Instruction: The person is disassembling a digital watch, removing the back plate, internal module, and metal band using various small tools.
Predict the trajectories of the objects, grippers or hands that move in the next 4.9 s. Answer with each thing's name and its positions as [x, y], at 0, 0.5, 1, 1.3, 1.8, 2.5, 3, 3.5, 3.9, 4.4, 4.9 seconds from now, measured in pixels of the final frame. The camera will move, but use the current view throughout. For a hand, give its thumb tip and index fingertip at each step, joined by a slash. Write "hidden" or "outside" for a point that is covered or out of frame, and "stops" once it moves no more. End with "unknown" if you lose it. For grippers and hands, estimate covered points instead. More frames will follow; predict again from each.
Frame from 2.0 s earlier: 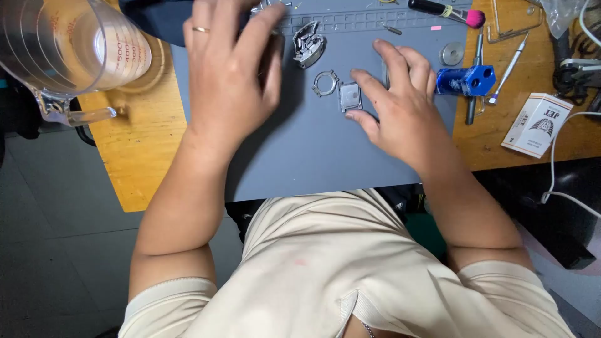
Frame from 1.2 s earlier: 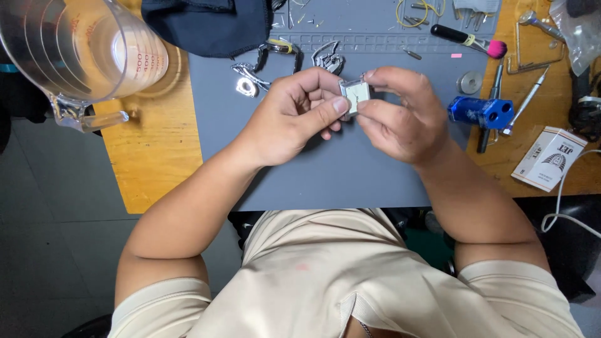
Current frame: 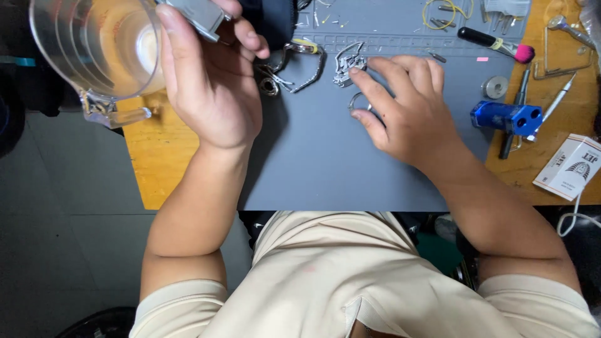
rectangular silver watch case: [199, 15] [265, 41] [338, 79] [315, 42] [300, 48] [278, 49] [297, 53] [339, 69] [359, 81] [378, 92] [377, 101]
square metal watch back plate: hidden hidden hidden hidden hidden hidden hidden [340, 68] [360, 81] [379, 92] [378, 101]
round metal watch bezel ring: [361, 104] [361, 104] [361, 104] [334, 109] [326, 112] [336, 84] [384, 83] [411, 74] stops
metal tweezers: [431, 122] [431, 122] [431, 122] [431, 122] [431, 122] [431, 122] [431, 122] [431, 122] [468, 132] [521, 126] [571, 119]
rectangular gold-faced watch with metal band: [349, 64] [321, 55] [290, 46] stops
left hand: [166, 16]/[209, 3] [244, 38]/[281, 43] [335, 69]/[356, 68] [320, 56]/[330, 44] [282, 36]/[306, 41] [256, 31]/[283, 43] [280, 36]/[301, 47] [327, 58]/[360, 45] [347, 73]/[382, 64] [372, 92]/[392, 79] [375, 101]/[389, 89]
right hand: [354, 111]/[354, 75] [305, 131]/[293, 84] [360, 138]/[375, 96] [342, 127]/[341, 107] [347, 131]/[338, 110] [337, 100]/[338, 90] [384, 98]/[390, 93] [427, 100]/[423, 86] [428, 146]/[411, 144] outside outside

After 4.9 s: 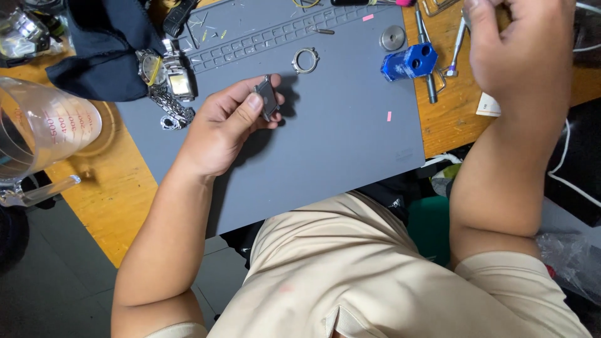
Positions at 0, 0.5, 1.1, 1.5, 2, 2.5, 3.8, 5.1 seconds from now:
rectangular silver watch case: [267, 98] [275, 95] [274, 94] [274, 97] [272, 99] [252, 93] [218, 100] [245, 107]
square metal watch back plate: [268, 98] [276, 95] [275, 94] [275, 97] [273, 99] [252, 93] [217, 100] [246, 108]
dark gray precision screwdriver: [425, 56] [428, 39] [450, 37] [450, 38] [490, 29] [398, 76] [345, 123] [322, 124]
metal tweezers: [443, 51] [493, 26] [493, 26] [493, 26] [493, 26] [493, 26] hidden hidden
left hand: [258, 99]/[278, 82] [271, 98]/[285, 80] [270, 96]/[285, 79] [270, 100]/[285, 81] [268, 103]/[283, 83] [234, 102]/[261, 71] [181, 75]/[245, 94] [260, 111]/[259, 93]
right hand: outside/[497, 20] [435, 70]/[447, 65] [463, 66]/[464, 60] [457, 60]/[457, 56] [495, 47]/[481, 36] [394, 104]/[393, 87] [310, 117]/[303, 108] [285, 122]/[282, 103]

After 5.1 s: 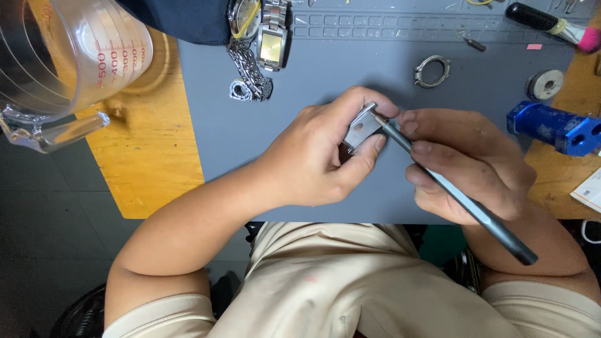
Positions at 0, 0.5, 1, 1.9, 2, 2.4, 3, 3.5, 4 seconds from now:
rectangular silver watch case: [362, 128] [359, 136] [361, 142] [360, 139] [360, 139] [358, 151] [361, 171] [364, 173] [367, 175]
square metal watch back plate: [362, 130] [360, 137] [362, 143] [360, 142] [360, 142] [358, 151] [362, 171] [364, 173] [367, 175]
dark gray precision screwdriver: [455, 191] [472, 182] [499, 155] [487, 188] [486, 189] [490, 173] [483, 112] [475, 102] [450, 94]
left hand: [381, 142]/[390, 118] [360, 148]/[378, 120] [360, 155]/[378, 134] [361, 156]/[378, 141] [359, 156]/[376, 142] [352, 163]/[358, 151] [348, 181]/[367, 178] [351, 183]/[376, 178] [353, 184]/[378, 180]
right hand: [412, 172]/[418, 147] [411, 157]/[412, 143] [431, 140]/[421, 131] [429, 168]/[422, 148] [426, 167]/[419, 148] [418, 161]/[406, 146] [424, 144]/[407, 136] [432, 135]/[409, 132] [419, 120]/[399, 134]

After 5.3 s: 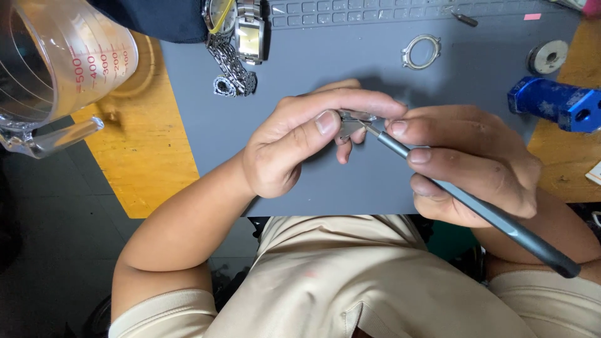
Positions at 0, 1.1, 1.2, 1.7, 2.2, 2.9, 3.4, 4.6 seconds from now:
rectangular silver watch case: [353, 119] [357, 115] [354, 98] [369, 92] [358, 85] [340, 79] [338, 76] [296, 47]
square metal watch back plate: [351, 126] [356, 114] [355, 97] [373, 89] [374, 84] [371, 115] [376, 117] [370, 88]
dark gray precision screwdriver: [470, 199] [506, 108] [506, 118] [422, 103] [426, 96] [402, 124] [394, 120] [458, 103]
left hand: [332, 118]/[391, 106] [348, 98]/[395, 88] [335, 85]/[380, 65] [362, 116]/[380, 70] [362, 112]/[361, 72] [321, 73]/[352, 55] [324, 74]/[349, 42] [277, 57]/[292, 10]
right hand: [423, 173]/[423, 154] [479, 103]/[463, 93] [467, 117]/[459, 84] [378, 103]/[395, 83] [377, 107]/[391, 69] [377, 127]/[379, 110] [377, 134]/[378, 112] [412, 91]/[419, 64]

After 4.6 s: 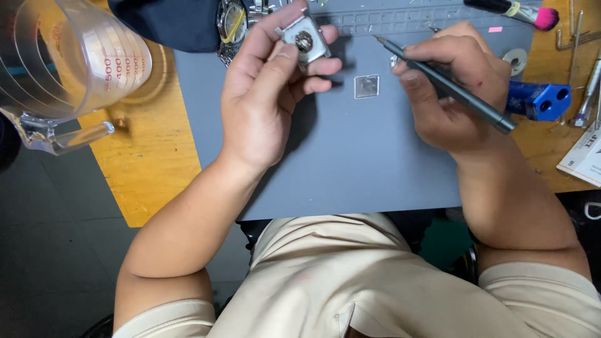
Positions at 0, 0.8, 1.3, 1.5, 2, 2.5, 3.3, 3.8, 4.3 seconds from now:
rectangular silver watch case: [304, 41] [298, 43] [318, 71] [318, 69] stops
dark gray precision screwdriver: [444, 84] [417, 79] [425, 68] [413, 76] stops
left hand: [290, 48]/[300, 12] [298, 45]/[303, 13] [335, 72]/[339, 53] [334, 68]/[338, 51] [333, 70]/[339, 49] stops
right hand: [406, 75]/[409, 55] [380, 67]/[382, 59] [392, 59]/[392, 42] [380, 69]/[382, 55] [381, 70]/[383, 53] [380, 64]/[382, 50] stops

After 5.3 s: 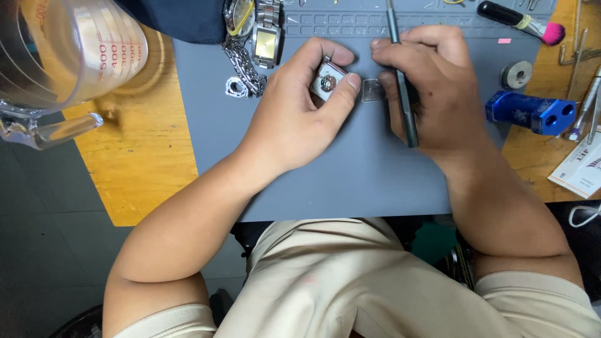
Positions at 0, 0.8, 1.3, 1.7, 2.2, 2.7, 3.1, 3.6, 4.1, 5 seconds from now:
rectangular silver watch case: [328, 82] [324, 84] [327, 84] [326, 86] [321, 98] hidden hidden hidden hidden outside
dark gray precision screwdriver: [402, 73] [399, 68] [380, 62] [377, 59] [387, 54] [449, 66] [439, 74] [438, 77] [435, 70] [429, 65]
left hand: [352, 80]/[349, 67] [348, 83]/[346, 67] [352, 82]/[350, 65] [349, 84]/[349, 65] [353, 96]/[352, 78] outside outside [259, 112]/[268, 127] [262, 131]/[271, 143] outside
right hand: [388, 69]/[374, 54] [385, 61]/[377, 37] [395, 64]/[372, 52] [397, 63]/[371, 48] [399, 49]/[385, 41] [432, 47]/[436, 37] [424, 55]/[430, 42] [425, 58]/[428, 49] [422, 61]/[423, 53] [416, 56]/[416, 51]

